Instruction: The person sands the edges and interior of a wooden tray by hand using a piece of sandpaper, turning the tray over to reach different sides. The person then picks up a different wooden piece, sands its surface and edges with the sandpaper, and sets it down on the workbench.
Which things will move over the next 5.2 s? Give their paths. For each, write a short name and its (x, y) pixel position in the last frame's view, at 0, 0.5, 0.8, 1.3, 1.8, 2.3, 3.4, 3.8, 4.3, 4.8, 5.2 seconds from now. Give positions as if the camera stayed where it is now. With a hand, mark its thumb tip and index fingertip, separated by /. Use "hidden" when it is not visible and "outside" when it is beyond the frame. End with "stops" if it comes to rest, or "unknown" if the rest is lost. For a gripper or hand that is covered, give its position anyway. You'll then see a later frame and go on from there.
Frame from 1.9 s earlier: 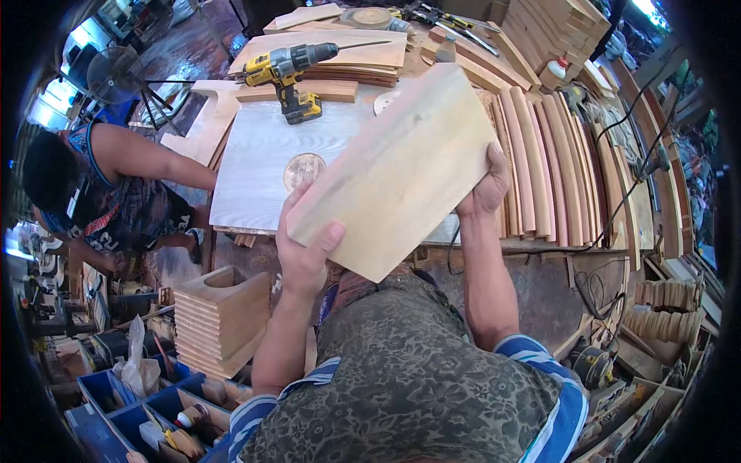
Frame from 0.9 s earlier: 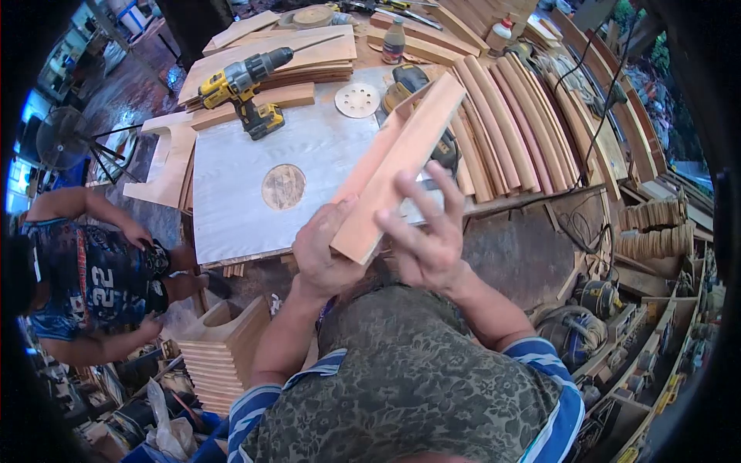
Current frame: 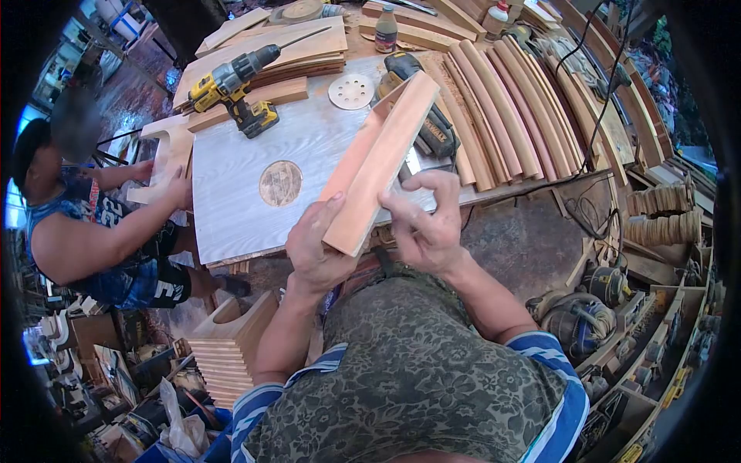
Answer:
wooden tray with handle slots: (376, 162) (367, 170) (354, 181) (320, 176) (320, 177) (337, 164) (336, 168) (335, 170) (335, 170) (335, 170) (340, 154)
round perforated sandpaper disc: hidden (395, 198) (388, 192) (379, 184) (377, 186) (428, 153) (477, 134) (481, 126) (449, 174) (463, 200) (465, 155)
left hand: (368, 226)/(339, 191) (363, 233)/(348, 208) (361, 257)/(361, 236) (315, 237)/(282, 215) (321, 233)/(287, 214) (346, 218)/(326, 198) (337, 218)/(307, 203) (335, 239)/(282, 212) (428, 185)/(424, 175) (443, 202)/(434, 199) (326, 186)/(306, 160)
right hand: (405, 216)/(382, 195) (416, 189)/(411, 154) (398, 201)/(406, 167) (384, 196)/(389, 169) (383, 188)/(386, 168) (450, 148)/(418, 137) (470, 135)/(467, 132) (480, 125)/(479, 123) (466, 179)/(472, 162) (484, 174)/(469, 178) (472, 152)/(469, 151)

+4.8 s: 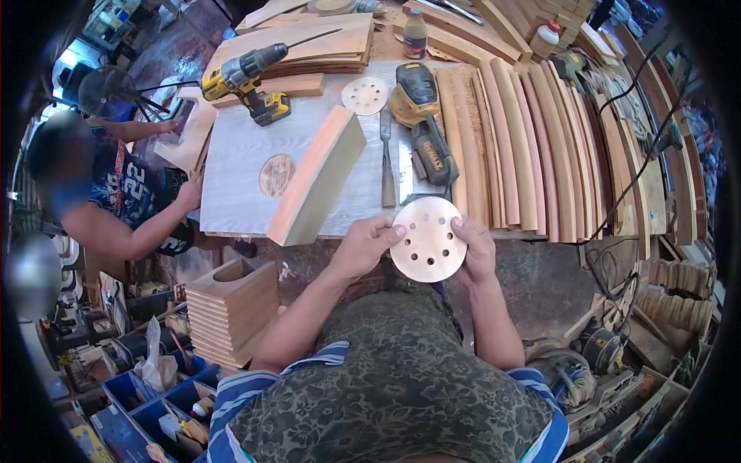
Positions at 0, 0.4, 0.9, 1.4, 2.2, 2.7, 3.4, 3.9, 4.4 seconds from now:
wooden tray with handle slots: (316, 178) (326, 162) (315, 169) (292, 166) (289, 168) (305, 184) (302, 183) (327, 194) (311, 214)
round perforated sandpaper disc: (428, 240) (443, 193) (426, 190) (418, 191) (419, 202) (420, 207) (367, 166) (367, 154) (368, 144)
left hand: (406, 236)/(406, 229) (296, 195)/(282, 168) (271, 190)/(280, 180) (256, 219)/(261, 193) (256, 242)/(247, 212) (273, 245)/(247, 226) (268, 239)/(259, 222) (269, 234)/(238, 202) (236, 199)/(225, 175)
right hand: (457, 219)/(440, 218) (452, 191)/(453, 188) (433, 189)/(435, 186) (425, 191)/(427, 192) (432, 201)/(431, 206) (432, 205)/(431, 208) (361, 176)/(384, 145) (384, 199)/(400, 159) (375, 177)/(398, 146)

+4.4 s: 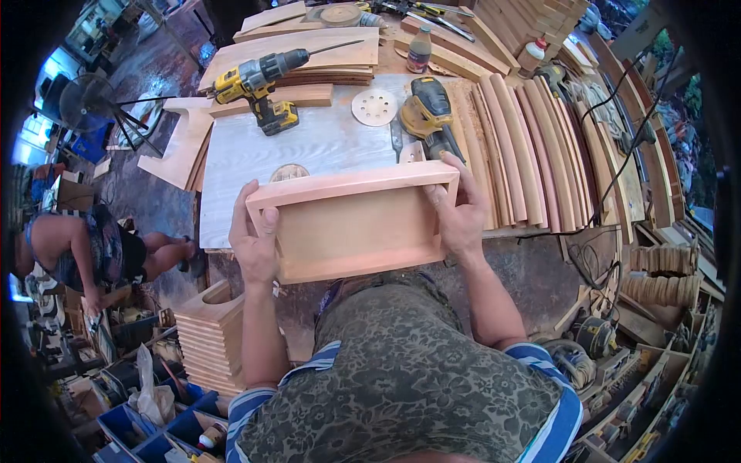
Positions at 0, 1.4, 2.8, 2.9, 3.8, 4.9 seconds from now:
wooden tray with handle slots: (353, 222) (336, 239) (317, 210) stops
round perforated sandpaper disc: (412, 154) (412, 154) (406, 159) (408, 159) (463, 270) (407, 340)
left hand: (274, 208)/(253, 182) (240, 256)/(246, 228) (294, 253)/(299, 252) (300, 254)/(304, 255) (458, 275)/(460, 256) (284, 295)/(282, 267)
right hand: (427, 183)/(443, 154) (417, 164)/(398, 154) (400, 176)/(411, 153) (401, 170)/(410, 154) (481, 265)/(475, 262) (411, 331)/(417, 337)

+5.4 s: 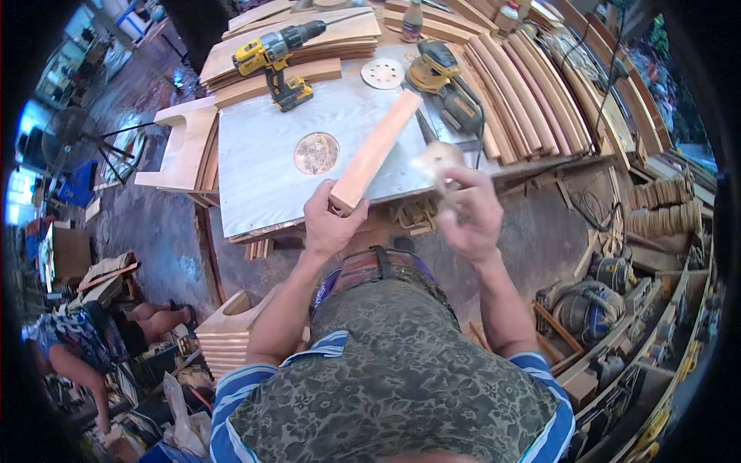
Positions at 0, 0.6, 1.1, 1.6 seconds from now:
wooden tray with handle slots: (375, 153) (384, 161) (377, 157) (342, 180)
round perforated sandpaper disc: (438, 164) (358, 163) (361, 170) (347, 114)
left hand: (365, 206)/(352, 196) (381, 206)/(360, 193) (388, 196)/(364, 181) (338, 186)/(322, 169)
right hand: (448, 205)/(452, 199) (389, 209)/(352, 171) (381, 179)/(354, 165) (362, 145)/(342, 123)

